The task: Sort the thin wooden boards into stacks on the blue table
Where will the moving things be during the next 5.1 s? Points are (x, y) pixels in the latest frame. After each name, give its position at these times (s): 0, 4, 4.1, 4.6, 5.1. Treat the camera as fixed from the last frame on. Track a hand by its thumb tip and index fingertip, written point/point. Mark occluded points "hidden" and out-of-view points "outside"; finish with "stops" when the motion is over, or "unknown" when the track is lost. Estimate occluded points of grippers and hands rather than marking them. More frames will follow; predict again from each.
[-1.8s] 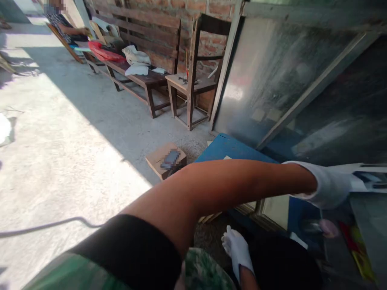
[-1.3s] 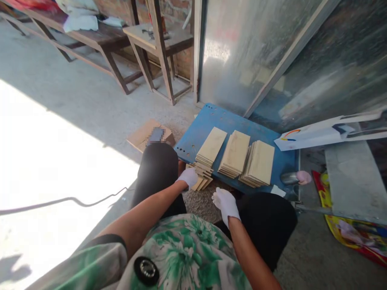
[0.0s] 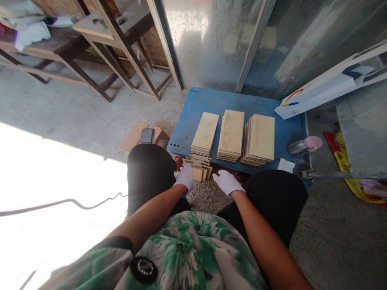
left hand: (190, 179)/(189, 165) (200, 121)/(200, 124) (199, 121)/(200, 124) (199, 136)/(199, 138) (200, 172)/(201, 170)
right hand: (213, 174)/(216, 177) (211, 156)/(206, 168) (211, 157)/(206, 169) (211, 162)/(210, 169) (214, 164)/(213, 170)

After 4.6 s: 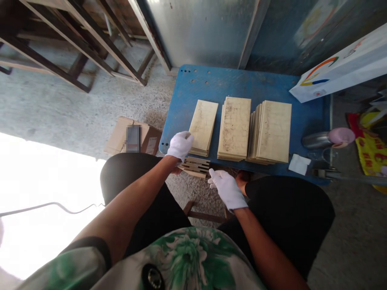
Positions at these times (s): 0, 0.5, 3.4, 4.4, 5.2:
thin pale wooden board: hidden hidden (207, 174) (193, 129) (199, 126)
left hand: (193, 137)/(194, 138) (198, 178)/(199, 174) unknown
right hand: (210, 170)/(209, 176) (214, 171)/(213, 176) (217, 162)/(213, 157) (215, 159)/(206, 166) (209, 164)/(202, 171)

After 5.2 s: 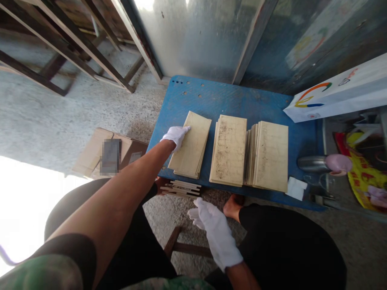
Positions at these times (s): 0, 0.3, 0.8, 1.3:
left hand: (192, 129)/(190, 132) (190, 132)/(190, 134) (195, 153)/(179, 141) (204, 165)/(179, 143)

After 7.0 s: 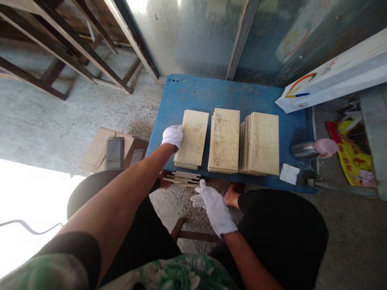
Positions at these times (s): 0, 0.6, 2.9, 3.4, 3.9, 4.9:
thin wooden board with dark smudges: hidden hidden (192, 211) (201, 192) (197, 170) (191, 138)
right hand: (203, 180)/(194, 189) (214, 178)/(208, 181) unknown

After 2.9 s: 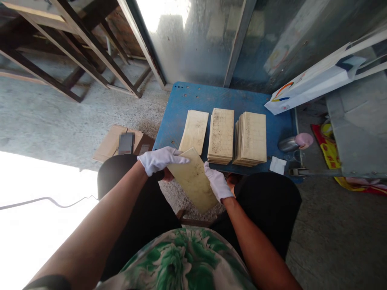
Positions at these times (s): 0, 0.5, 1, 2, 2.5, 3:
thin wooden board with dark smudges: (195, 180) (202, 173) (198, 156) (193, 132) stops
left hand: (191, 159)/(189, 162) (196, 161)/(199, 161) unknown

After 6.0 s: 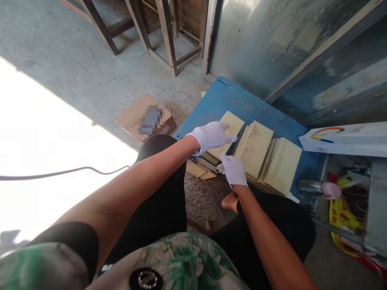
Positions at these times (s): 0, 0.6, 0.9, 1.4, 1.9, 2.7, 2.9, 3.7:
thin wooden board with gray stains: hidden hidden hidden hidden hidden (231, 151) (235, 142) (223, 142)
right hand: (223, 154)/(219, 160) (201, 176)/(205, 165) (199, 178)/(205, 165) (197, 182)/(201, 170) unknown

